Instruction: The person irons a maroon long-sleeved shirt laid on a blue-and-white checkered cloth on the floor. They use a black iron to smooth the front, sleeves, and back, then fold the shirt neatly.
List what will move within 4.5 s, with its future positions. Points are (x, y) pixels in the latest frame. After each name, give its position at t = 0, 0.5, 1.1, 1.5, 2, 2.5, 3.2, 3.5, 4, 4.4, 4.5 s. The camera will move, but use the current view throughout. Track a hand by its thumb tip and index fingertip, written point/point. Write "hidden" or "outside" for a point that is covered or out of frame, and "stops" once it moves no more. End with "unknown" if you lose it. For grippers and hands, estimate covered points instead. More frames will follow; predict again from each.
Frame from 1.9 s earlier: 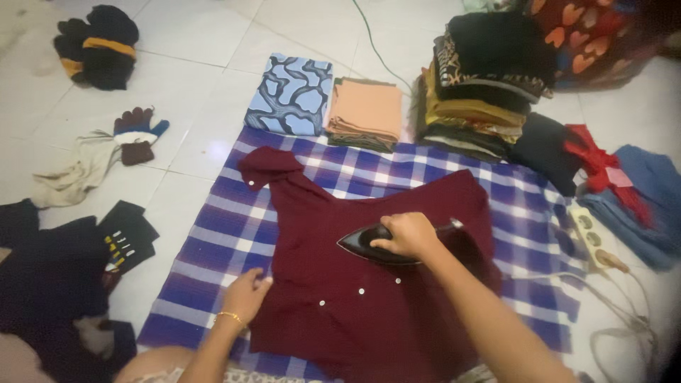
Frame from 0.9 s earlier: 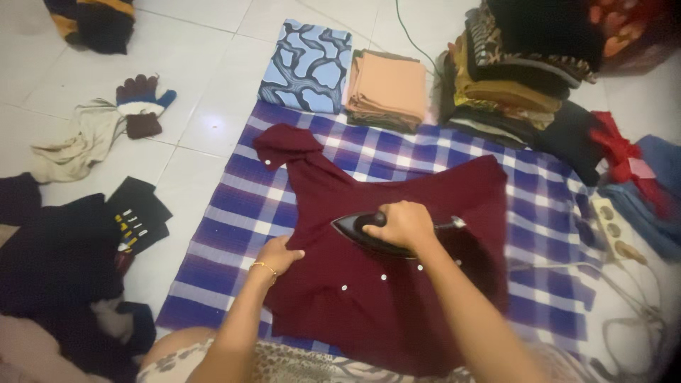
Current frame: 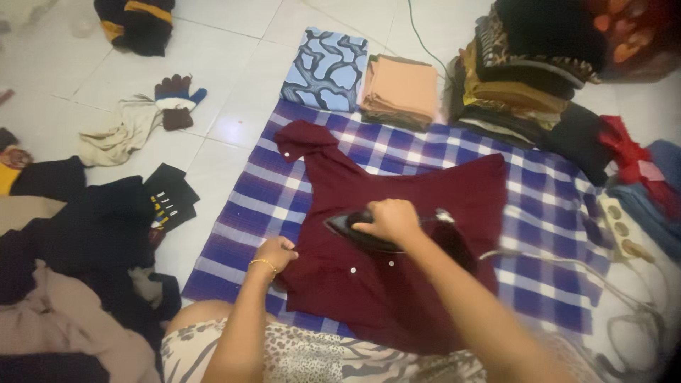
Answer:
black clothes iron: (368, 230) (459, 223) (388, 242) (350, 248) (336, 239) (336, 240) (480, 212) (468, 210) (395, 203) (440, 197) (471, 196)
left hand: (295, 255)/(291, 250) (298, 268)/(290, 260) (295, 266)/(292, 257) (288, 271)/(277, 263) (285, 276)/(280, 270) (282, 272)/(277, 270) (280, 278)/(273, 267) (311, 235)/(305, 211) (361, 216)/(340, 191) (365, 223)/(345, 198) (368, 223)/(346, 197)
right hand: (356, 230)/(377, 218) (476, 220)/(467, 203) (382, 253)/(388, 228) (346, 261)/(352, 238) (321, 240)/(338, 223) (324, 248)/(338, 229) (467, 206)/(490, 196) (457, 205)/(475, 196) (379, 198)/(400, 190) (429, 182)/(451, 183) (462, 181)/(485, 184)

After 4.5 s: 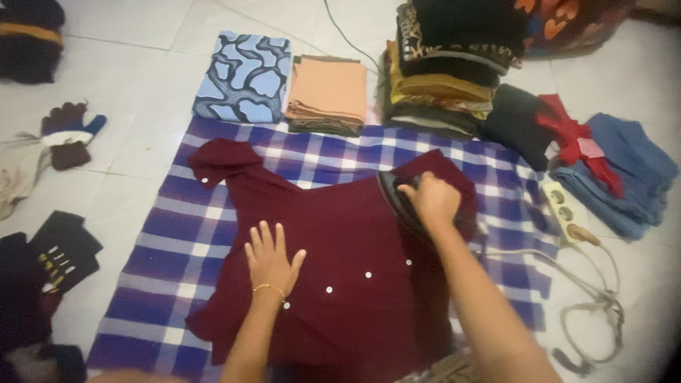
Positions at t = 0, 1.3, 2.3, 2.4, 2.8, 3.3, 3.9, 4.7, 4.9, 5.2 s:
black clothes iron: (412, 203) (409, 236) (467, 213) (463, 206) (463, 180) (503, 214) (441, 207) (458, 193) (445, 204) (386, 218)
left hand: (303, 249)/(276, 223) (309, 261)/(277, 226) (386, 263)/(364, 218) (392, 268)/(372, 222) (390, 266)/(371, 221) (388, 266)/(371, 221) (390, 265)/(373, 219) (371, 239)/(343, 204) (335, 223)/(313, 196) (324, 226)/(300, 196)
right hand: (399, 188)/(425, 188) (404, 217)/(413, 222) (456, 201)/(474, 189) (451, 188)/(473, 182) (456, 159)/(480, 158) (497, 194)/(523, 194) (428, 193)/(449, 186) (450, 173)/(471, 174) (431, 188)/(451, 181) (374, 213)/(392, 197)

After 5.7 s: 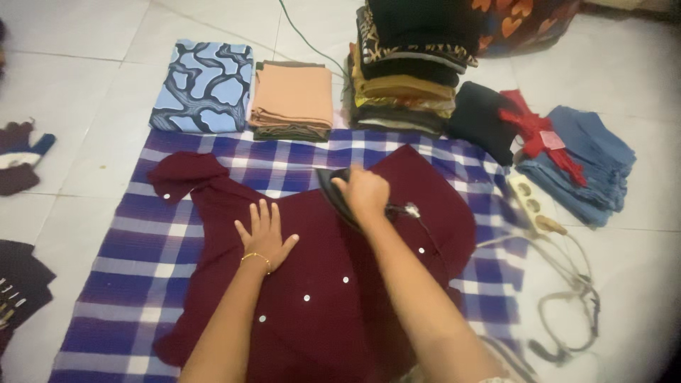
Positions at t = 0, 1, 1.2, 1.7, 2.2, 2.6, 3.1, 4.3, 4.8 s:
black clothes iron: (349, 198) (417, 209) (379, 210) (324, 206) (370, 193) (436, 186) (481, 200) (561, 287) (570, 294)
left hand: (296, 237)/(272, 205) (298, 238)/(275, 204) (299, 239)/(276, 204) (301, 238)/(274, 199) (301, 240)/(275, 202) (307, 245)/(278, 203) (307, 244)/(278, 205) (446, 333)/(441, 296) (221, 315)/(212, 296)
right hand: (333, 181)/(354, 179) (402, 194)/(422, 185) (362, 201)/(381, 190) (310, 201)/(330, 188) (353, 180)/(374, 173) (428, 164)/(452, 166) (479, 180)/(501, 185) (541, 308)/(559, 302) (437, 311)/(439, 304)

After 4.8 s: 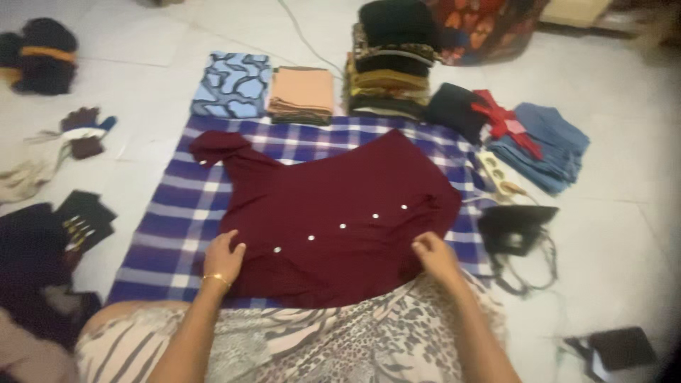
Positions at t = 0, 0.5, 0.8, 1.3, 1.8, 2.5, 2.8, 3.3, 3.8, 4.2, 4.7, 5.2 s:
maroon long-sleeved shirt: (330, 221) (325, 218) (331, 223) (332, 227) (326, 228) (315, 143) (306, 49) (331, 182) (329, 204) stops
left hand: (242, 244)/(235, 231) (235, 239)/(221, 227) (248, 213)/(223, 202) (233, 201)/(226, 205) (220, 195)/(205, 200) (212, 64)/(214, 55) outside (227, 228)/(226, 225) (234, 267)/(237, 267) (233, 244)/(233, 241) (221, 226)/(214, 226) (198, 232)/(200, 229)
right hand: (415, 245)/(417, 242) (324, 237)/(328, 232) (362, 194)/(365, 193) (377, 159)/(375, 144) (383, 155)/(378, 148) (431, 77)/(435, 68) (464, 30)/(473, 21) (448, 211)/(447, 202) (436, 253)/(433, 246) (371, 207)/(373, 201) (237, 180)/(236, 170) (221, 185)/(213, 191)

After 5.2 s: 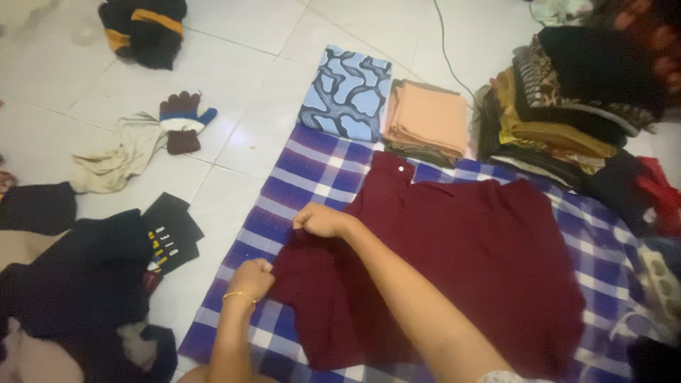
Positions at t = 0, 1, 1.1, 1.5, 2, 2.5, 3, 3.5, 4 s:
maroon long-sleeved shirt: (431, 277) (432, 278) (433, 284) (440, 309) (424, 294) (416, 281) (420, 296) (408, 271) (430, 301)
left hand: (270, 278)/(272, 272) (326, 280)/(326, 272) (336, 287)/(328, 256) (339, 372)/(345, 373) (367, 365)/(366, 351) outside/(366, 381) (362, 245)/(358, 234) (372, 198)/(367, 191) (350, 253)/(346, 253)
right hand: (307, 229)/(296, 233) (422, 173)/(421, 175) (425, 196)/(423, 199) (435, 358)/(419, 331) (464, 364)/(462, 354) (547, 358)/(551, 353) (508, 272)/(513, 268) (497, 195)/(495, 177) (567, 268)/(572, 255)

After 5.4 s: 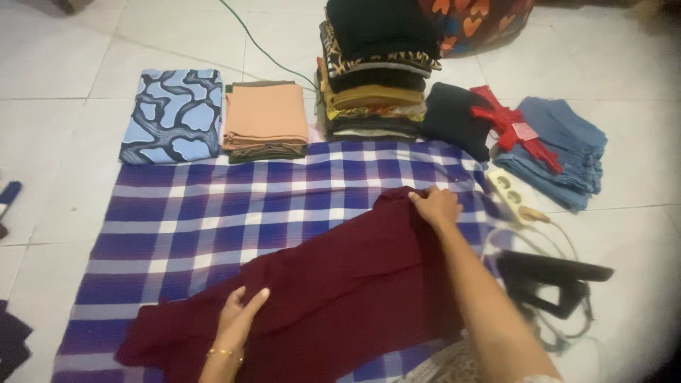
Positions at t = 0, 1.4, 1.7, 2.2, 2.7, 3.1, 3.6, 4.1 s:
maroon long-sleeved shirt: (325, 298) (326, 303) (328, 304) (313, 259) (310, 275) (327, 270) (330, 267) (326, 272)
left hand: (267, 290)/(243, 286) (264, 282)/(246, 284) (248, 235)/(230, 239) (193, 157)/(165, 136) (211, 262)/(188, 254) (199, 255)/(192, 255) (190, 270)/(185, 274) (179, 299)/(172, 290)
right hand: (412, 195)/(429, 193) (446, 247)/(455, 250) (452, 225)/(450, 233) (419, 147)/(415, 140) (374, 209)/(373, 198) (261, 285)/(251, 255) (264, 279)/(255, 248) (264, 280)/(256, 250)

